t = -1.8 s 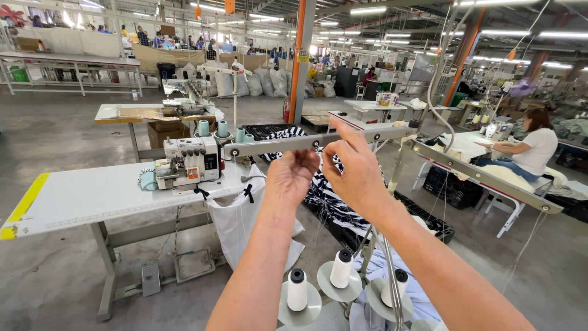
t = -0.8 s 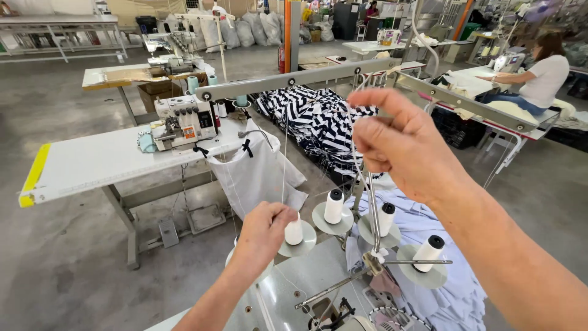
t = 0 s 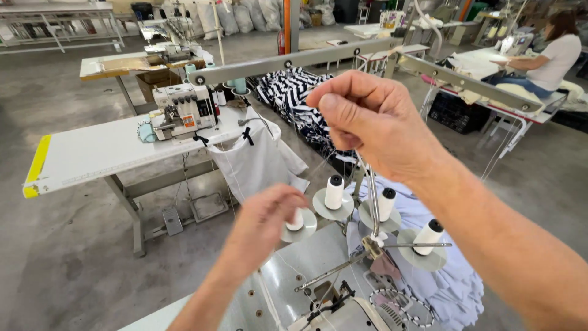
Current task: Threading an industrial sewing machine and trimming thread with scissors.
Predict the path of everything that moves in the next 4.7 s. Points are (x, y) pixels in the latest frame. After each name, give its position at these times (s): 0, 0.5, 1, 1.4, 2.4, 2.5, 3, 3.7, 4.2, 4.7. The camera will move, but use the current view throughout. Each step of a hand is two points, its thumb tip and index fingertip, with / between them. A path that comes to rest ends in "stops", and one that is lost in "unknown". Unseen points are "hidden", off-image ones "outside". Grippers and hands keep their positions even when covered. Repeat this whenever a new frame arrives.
white sewing thread: (308, 138) (275, 159) (296, 120) (312, 140) (305, 148) (306, 147) (298, 116) (299, 128) (296, 131) (292, 132)
left hand: (298, 203)/(306, 207) (251, 127)/(270, 150) (278, 104)/(286, 126) (304, 152)/(315, 144) (297, 137)/(313, 151) (298, 138)/(311, 145) (292, 119)/(301, 107) (299, 131)/(299, 124) (297, 133)/(297, 138) (290, 130)/(291, 133)
right hand: (316, 116)/(307, 113) (297, 173)/(285, 171) (321, 127)/(303, 128) (317, 165)/(308, 143) (305, 144)/(301, 154) (306, 147)/(306, 151) (296, 119)/(297, 119) (298, 129)/(300, 136) (307, 118)/(301, 133) (292, 131)/(291, 123)

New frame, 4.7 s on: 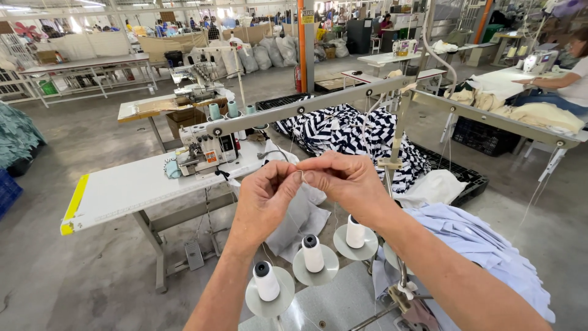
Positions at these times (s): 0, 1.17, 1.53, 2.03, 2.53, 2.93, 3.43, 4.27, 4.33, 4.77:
white sewing thread: (302, 176) (344, 221) (400, 298) outside outside outside outside outside outside outside
left hand: (300, 174)/(302, 177) (337, 200)/(348, 220) unknown
right hand: (302, 175)/(301, 167) (393, 329)/(369, 329) (426, 276)/(398, 290) unknown

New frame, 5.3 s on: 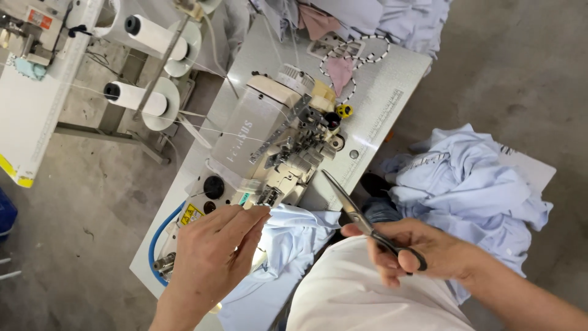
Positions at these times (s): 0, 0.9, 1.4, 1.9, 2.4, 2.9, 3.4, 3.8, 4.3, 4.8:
white sewing thread: (269, 210) (120, 47) (118, 74) (126, 85) (134, 81) (152, 82) (150, 82) (155, 83) (158, 89) (159, 81)
black-handled scissors: (375, 234) hidden hidden (345, 164) stops
left hand: (262, 217)/(265, 218) (110, 50)/(118, 61) (92, 93)/(91, 89) (115, 104)/(96, 96) (107, 97)/(106, 103) (131, 89)/(134, 105) (133, 81)/(128, 103) (135, 89)/(136, 101) (132, 101)/(146, 103) (135, 87)/(145, 99)
right hand: (398, 256)/(343, 229) (360, 186)/(351, 190) (338, 169)/(337, 168) (165, 145)/(160, 138) (182, 131)/(170, 123) (185, 117)/(169, 110) (168, 103)/(170, 96) (166, 100)/(172, 95) (159, 92)/(166, 90) (166, 80)/(169, 88)

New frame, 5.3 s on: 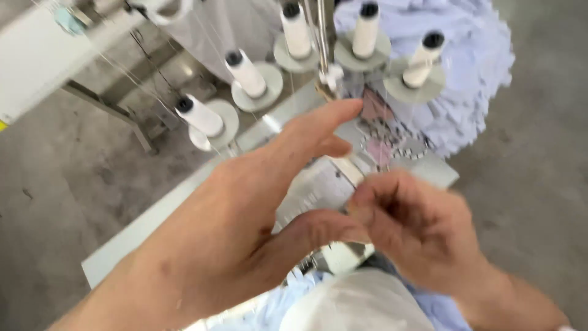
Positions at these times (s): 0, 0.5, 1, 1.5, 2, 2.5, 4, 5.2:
white sewing thread: (349, 206) (364, 217) (372, 222) (359, 232) (365, 235) (364, 225) (373, 227) (376, 226)
left hand: (351, 227)/(352, 106) (359, 217)/(362, 224) (372, 223)/(372, 229) (371, 230)/(369, 232) (354, 231)/(350, 240) (360, 224)/(352, 229) (358, 223)/(352, 231) (366, 224)/(360, 235)
right hand: (367, 213)/(359, 206) (374, 215)/(367, 217) (386, 236)/(367, 231) (373, 254)/(358, 222) (354, 269)/(372, 248) (382, 261)/(381, 236) (407, 247)/(394, 223) (419, 232)/(405, 222)

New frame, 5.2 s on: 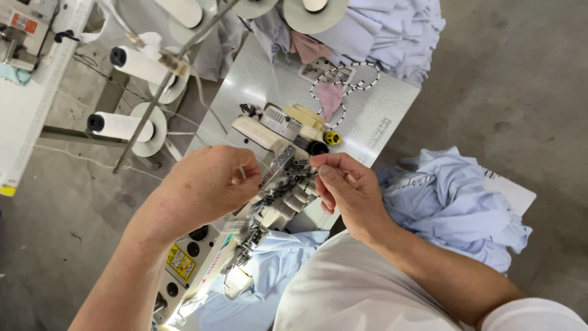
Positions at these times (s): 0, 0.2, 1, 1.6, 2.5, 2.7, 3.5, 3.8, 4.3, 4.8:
white sewing thread: (265, 180) (268, 183) (269, 184) (259, 179) (256, 186) (258, 184) (265, 182) (264, 184) (273, 179) (258, 192)
left hand: (252, 182)/(250, 194) (259, 183)/(254, 195) (259, 180)/(255, 194) (254, 174)/(254, 180) (242, 185)/(244, 194) (240, 183)/(243, 193) (248, 182)/(250, 192) (252, 180)/(251, 192) (253, 178)/(254, 192) (195, 202)/(204, 181)
right hand: (323, 170)/(311, 164) (323, 173)/(311, 170) (310, 196)/(292, 194) (300, 198)/(287, 192) (289, 201)/(277, 186) (288, 200)/(277, 184) (277, 186)/(263, 179) (272, 183)/(263, 180) (285, 179)/(281, 180) (297, 175)/(287, 173)

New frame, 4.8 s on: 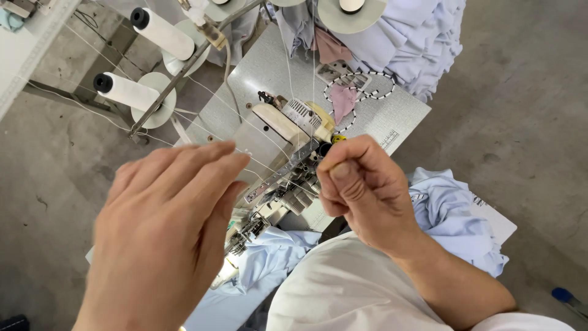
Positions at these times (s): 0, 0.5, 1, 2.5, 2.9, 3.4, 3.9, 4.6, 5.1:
white sewing thread: (294, 184) (306, 221) (324, 233) (307, 221) (313, 250) (315, 199) (300, 188) (273, 189) (271, 177)
left hand: (236, 183)/(246, 163) (318, 263)/(311, 243) (311, 231)/(314, 241) (301, 247)/(283, 211) (311, 245)/(312, 242) (313, 228)/(308, 215) (273, 219)/(250, 209) (218, 200)/(226, 184) (245, 169)/(247, 187)
right hand: (338, 172)/(326, 169) (316, 250)/(305, 222) (333, 239)/(329, 236) (336, 232)/(325, 178) (325, 251)/(309, 220) (331, 199)/(330, 199) (313, 191)/(313, 193) stops

